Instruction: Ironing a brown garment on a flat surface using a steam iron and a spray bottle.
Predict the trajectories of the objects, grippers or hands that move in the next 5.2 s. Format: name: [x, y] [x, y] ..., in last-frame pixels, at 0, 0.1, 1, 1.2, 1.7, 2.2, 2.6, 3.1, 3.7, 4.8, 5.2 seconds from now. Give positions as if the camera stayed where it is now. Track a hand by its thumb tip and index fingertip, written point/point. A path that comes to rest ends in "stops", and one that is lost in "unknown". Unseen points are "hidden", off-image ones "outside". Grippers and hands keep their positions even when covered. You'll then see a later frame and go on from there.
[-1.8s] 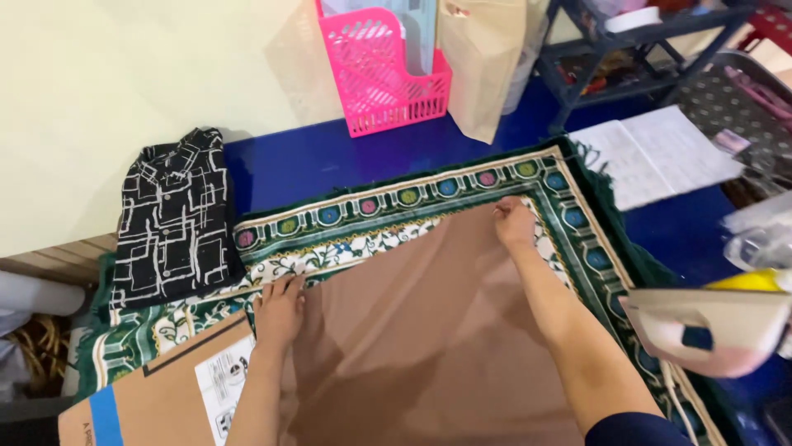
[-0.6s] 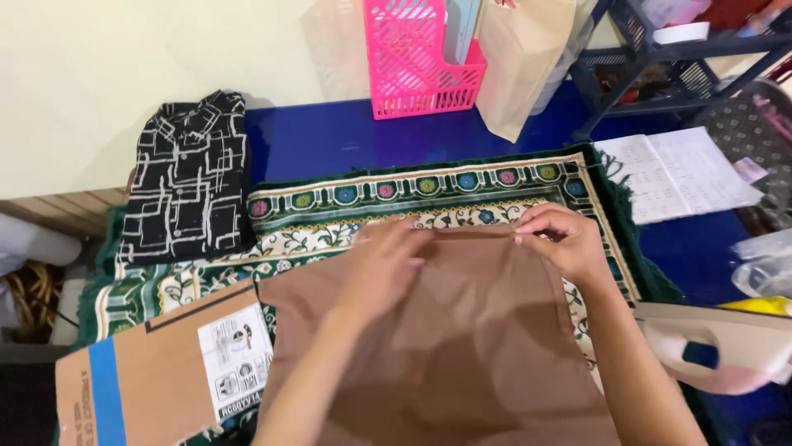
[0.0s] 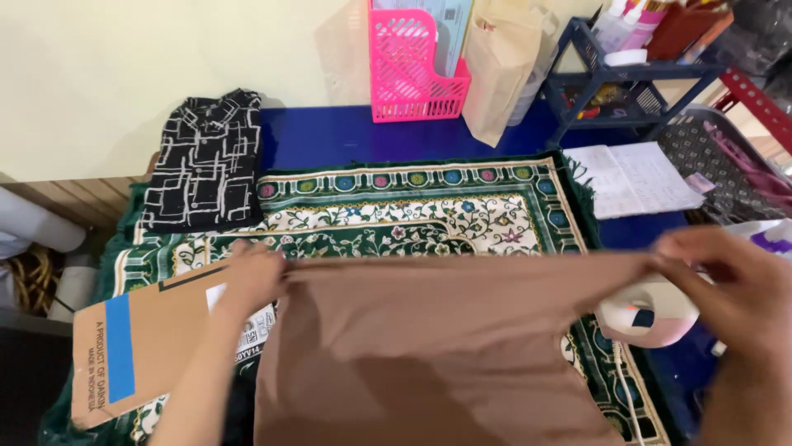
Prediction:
brown garment: [427, 353] [422, 382] [407, 331] [398, 328] [406, 341] stops
white and pink steam iron: [650, 312] [650, 312] [650, 312] [650, 312] [600, 274] [482, 257] [483, 251] [496, 267] [595, 310] [612, 312] [612, 312]
yellow spray bottle: [698, 301] [698, 301] [698, 301] [698, 301] [698, 301] [698, 301] [698, 301] [698, 301] [698, 301] [527, 351] [527, 356]
left hand: [283, 281]/[278, 270] [231, 308]/[228, 290] [286, 258]/[286, 255] [268, 254]/[257, 249] [264, 273]/[264, 293] [264, 279]/[255, 285] [266, 278]/[258, 286] [264, 279]/[257, 287] [260, 280]/[250, 285] [261, 287]/[252, 290] [262, 286]/[252, 289]
right hand: [673, 269]/[679, 259] [660, 257]/[667, 248] [511, 247]/[523, 233] [588, 354]/[622, 360] [571, 273]/[605, 265] [450, 240]/[468, 227] [452, 238]/[474, 228] [470, 254]/[499, 246] [578, 274]/[598, 291] [497, 300]/[503, 298] [492, 312]/[502, 319]

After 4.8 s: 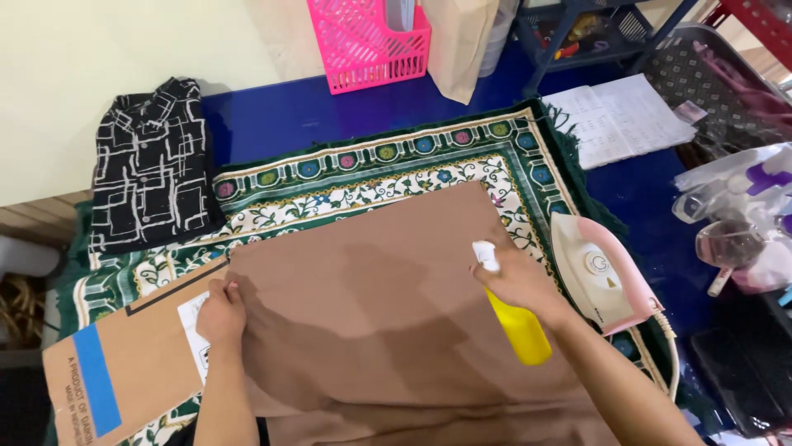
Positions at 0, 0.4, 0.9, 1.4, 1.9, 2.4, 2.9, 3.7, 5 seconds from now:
white and pink steam iron: [599, 273] [599, 273] [599, 273] [599, 273] [459, 264] [419, 274] [421, 273] [479, 270] [488, 206]
yellow spray bottle: [516, 316] [516, 322] [690, 222] [680, 228] stops
left hand: [233, 284]/[224, 288] [233, 284]/[225, 287] [231, 278]/[220, 282] [237, 288]/[223, 293] [238, 295]/[231, 307] [236, 294]/[227, 302] [235, 293]/[229, 303] [249, 311]/[238, 323] [278, 344]/[276, 340]
right hand: [476, 269]/[484, 265] [472, 283]/[485, 287] [715, 174]/[719, 179] [642, 242]/[669, 246] [443, 254]/[473, 252] [410, 265]/[428, 264] [400, 262]/[430, 261] [462, 275]/[481, 257] [458, 187]/[484, 184]

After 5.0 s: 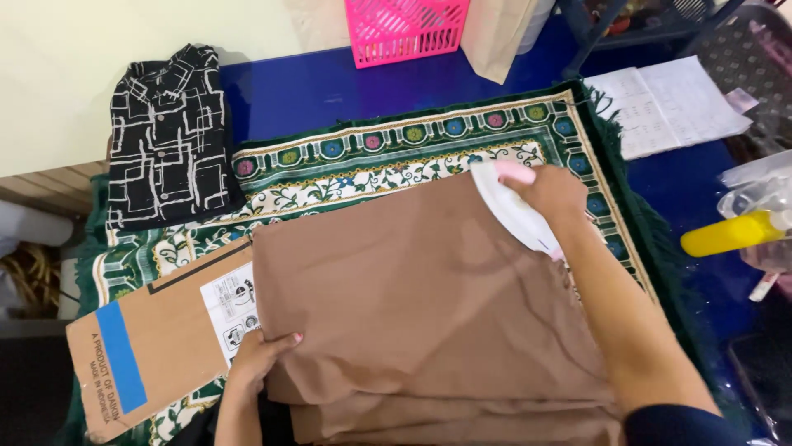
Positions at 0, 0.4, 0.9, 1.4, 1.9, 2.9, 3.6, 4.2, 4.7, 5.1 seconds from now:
white and pink steam iron: [522, 204] [431, 317] [550, 251] [404, 305] [504, 258] [443, 305] [443, 305] [439, 294] [534, 237] [469, 313]
left hand: [297, 337]/[294, 332] [287, 347]/[283, 342] [298, 337]/[289, 334] [267, 294]/[258, 307] [263, 298]/[254, 308] [254, 274]/[242, 281] [263, 257]/[242, 238] [262, 267]/[262, 244] [253, 266]/[248, 239] [259, 268]/[246, 241]
right hand: [497, 185]/[522, 181] [411, 319]/[439, 297] [540, 227]/[565, 232] [378, 309]/[406, 295] [501, 236]/[529, 237] [504, 192]/[529, 183] [507, 187]/[520, 182] [413, 287]/[437, 270] [508, 217]/[533, 203] [447, 322]/[474, 304]

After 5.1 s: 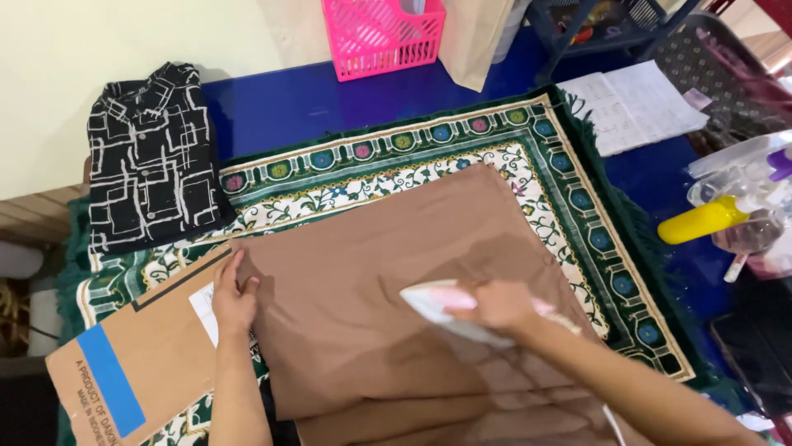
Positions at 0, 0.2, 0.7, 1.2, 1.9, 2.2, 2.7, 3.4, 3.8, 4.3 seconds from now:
white and pink steam iron: [468, 310] [532, 261] [482, 270] [480, 266] [543, 252] [561, 252] [607, 167] [500, 259] [501, 269] [503, 211]
left hand: [256, 279]/[241, 252] [256, 279]/[242, 250] [262, 280]/[249, 256] [265, 288]/[263, 269] [270, 295]/[269, 275] [269, 295]/[268, 275] [258, 296]/[244, 274] [263, 297]/[252, 274] stops
right hand: [449, 315]/[474, 296] [515, 256]/[531, 234] [468, 285]/[469, 258] [476, 265]/[478, 245] [531, 245]/[544, 231] [551, 228]/[570, 227] [616, 181]/[630, 177] [491, 235]/[512, 222] [491, 247]/[512, 240] [491, 178]/[513, 180]

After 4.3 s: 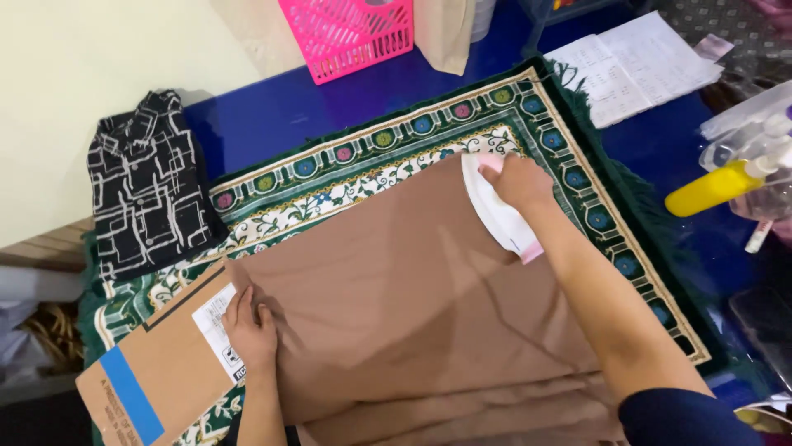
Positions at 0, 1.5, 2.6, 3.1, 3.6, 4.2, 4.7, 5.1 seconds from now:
brown garment: [415, 316] [415, 316] [408, 295] [407, 293] [416, 290] [414, 289] [426, 313] [477, 409]
white and pink steam iron: [501, 204] [562, 219] [615, 130] stops
left hand: [262, 305]/[250, 288] [263, 307]/[252, 288] [250, 267]/[237, 247] [266, 253]/[252, 228] [406, 222]/[405, 214] [281, 281]/[284, 270] [209, 298]/[217, 267] [448, 311]/[427, 237]
right hand: [480, 173]/[507, 172] [546, 180]/[576, 175] [483, 167]/[486, 159] [467, 160]/[470, 148] [504, 161]/[506, 163] [482, 158]/[486, 158] [578, 159]/[589, 154] [513, 255]/[518, 245]

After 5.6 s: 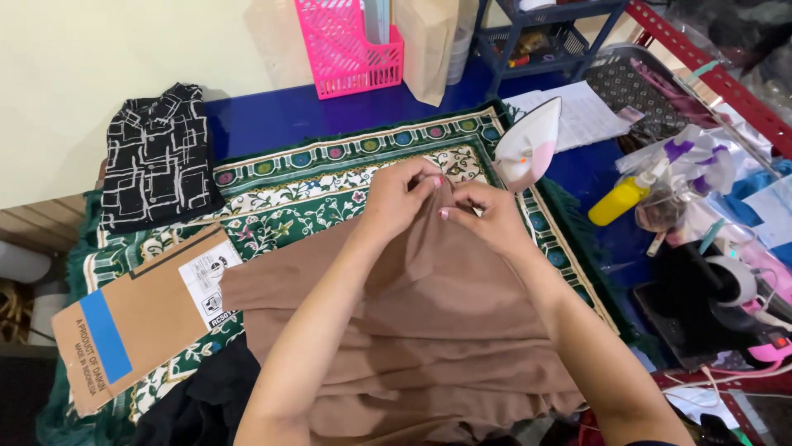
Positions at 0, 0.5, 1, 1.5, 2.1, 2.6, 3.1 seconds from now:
brown garment: [415, 322] [408, 301] [447, 238] [438, 288] [436, 309] [388, 275] [355, 275]
left hand: [438, 182]/[439, 177] [310, 108]/[306, 108] [190, 71]/[189, 80] [176, 110]/[183, 118] [399, 144]/[397, 141] [211, 72]/[211, 76] [115, 128]/[116, 135]
right hand: [446, 215]/[450, 202] [501, 302]/[529, 298] [659, 142]/[651, 139] [513, 176]/[508, 177] [444, 234]/[453, 235] [488, 317]/[513, 308] [523, 260]/[524, 261]

